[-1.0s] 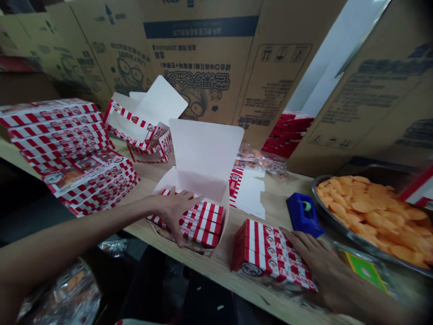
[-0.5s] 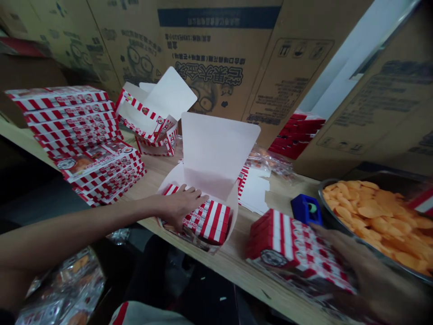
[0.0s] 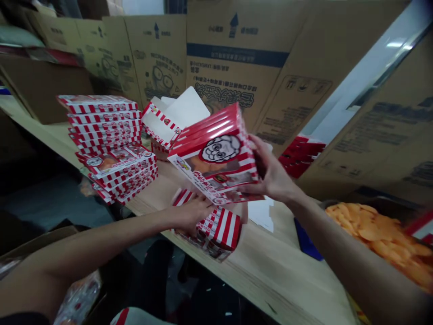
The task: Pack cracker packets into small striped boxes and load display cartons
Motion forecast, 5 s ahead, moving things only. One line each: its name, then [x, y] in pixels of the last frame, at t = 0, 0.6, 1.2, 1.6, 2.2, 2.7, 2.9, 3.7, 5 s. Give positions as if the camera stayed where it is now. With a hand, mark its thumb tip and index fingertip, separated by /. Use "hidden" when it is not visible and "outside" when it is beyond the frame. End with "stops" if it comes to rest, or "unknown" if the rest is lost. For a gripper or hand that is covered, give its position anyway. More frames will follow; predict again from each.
red-and-white display carton with white-lined lid: [211, 226] [211, 226] [211, 226] [211, 226] [211, 226] [211, 226] [211, 226] [211, 226] [214, 204]
bunch of small striped boxes: [216, 155] [227, 186] [223, 183] [221, 183] [221, 185] [217, 191] [213, 187] [216, 195] [214, 192]
left hand: [194, 235]/[219, 207] [199, 236]/[211, 210] [200, 225]/[208, 209] [204, 231]/[209, 212] [203, 226]/[208, 217] [201, 242]/[211, 213] [211, 221]/[212, 194] [212, 216]/[211, 190] [192, 182]/[195, 179]
right hand: [237, 189]/[246, 135] [237, 188]/[224, 161] [232, 187]/[222, 159] [234, 189]/[218, 160] [229, 192]/[216, 164] [223, 206]/[218, 174] [212, 201]/[218, 170] [208, 213]/[219, 190] unknown

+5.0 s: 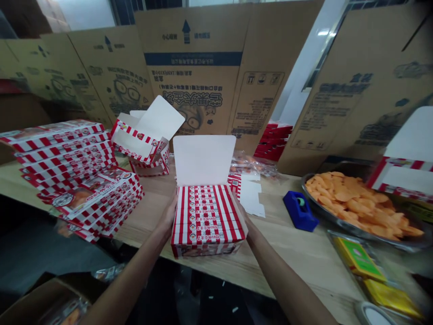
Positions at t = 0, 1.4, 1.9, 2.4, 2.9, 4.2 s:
red-and-white display carton with white-lined lid: [206, 212] [204, 220] [204, 223] [205, 222] [205, 223] [202, 225]
left hand: [180, 195]/[183, 190] [198, 251]/[198, 215] [200, 241]/[198, 219] [198, 240]/[199, 220] [197, 241]/[199, 223] [188, 248]/[181, 219]

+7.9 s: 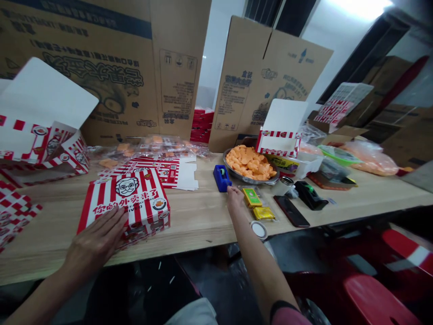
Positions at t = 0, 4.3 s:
right hand: [228, 182]/[227, 186] outside

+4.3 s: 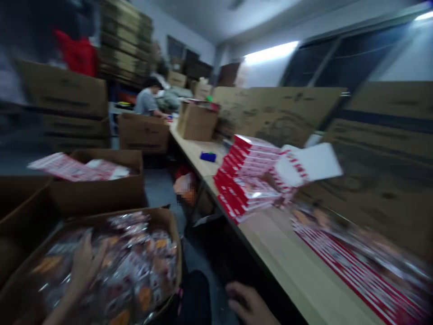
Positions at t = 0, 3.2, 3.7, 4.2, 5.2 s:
red-and-white display carton with white-lined lid: [298, 169] [298, 169] [298, 169] [298, 169] [379, 288]
bunch of small striped boxes: [250, 191] [268, 197] outside outside outside
left hand: [109, 240]/[101, 233] [266, 195]/[257, 193] outside outside [325, 303]/[300, 255]
right hand: [237, 291]/[233, 283] [307, 201]/[294, 204] unknown

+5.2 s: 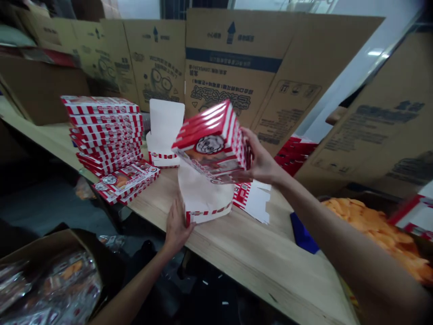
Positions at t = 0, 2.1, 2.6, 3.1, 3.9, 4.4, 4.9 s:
bunch of small striped boxes: [213, 144] [210, 195] [210, 195] [210, 195] [210, 195] [210, 195] [212, 198]
bunch of small striped boxes: [129, 181] [129, 181] [129, 177] [103, 236] [275, 260] [265, 254] [292, 179]
single small striped box: [100, 103] [116, 139] [133, 171] [106, 239] hidden hidden hidden
left hand: [193, 220]/[175, 199] [103, 169]/[72, 141] [112, 177]/[121, 181] [81, 232]/[92, 229] [251, 274]/[240, 220] [248, 287]/[239, 226] [207, 212]/[216, 183]
right hand: [233, 176]/[239, 128] [151, 129]/[155, 131] unknown

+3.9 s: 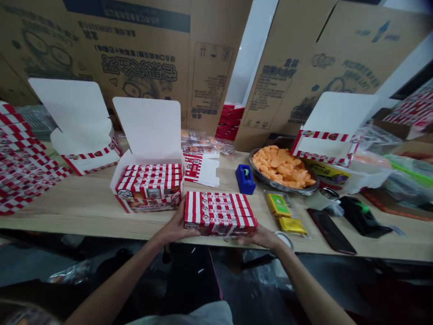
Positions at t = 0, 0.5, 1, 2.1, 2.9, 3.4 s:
bunch of small striped boxes: [150, 181] [150, 181] [156, 184] [159, 189] stops
bunch of small striped boxes: [220, 214] [210, 213] [205, 141] [153, 153] stops
left hand: [200, 235]/[189, 193] [198, 246]/[187, 200] [150, 200]/[159, 168] [157, 204]/[154, 179] [157, 204]/[153, 180] [156, 202]/[152, 182]
right hand: [242, 242]/[232, 220] [229, 228]/[210, 192] [225, 162]/[222, 113] [165, 150]/[149, 132] [167, 152]/[149, 135] [165, 151]/[147, 137]

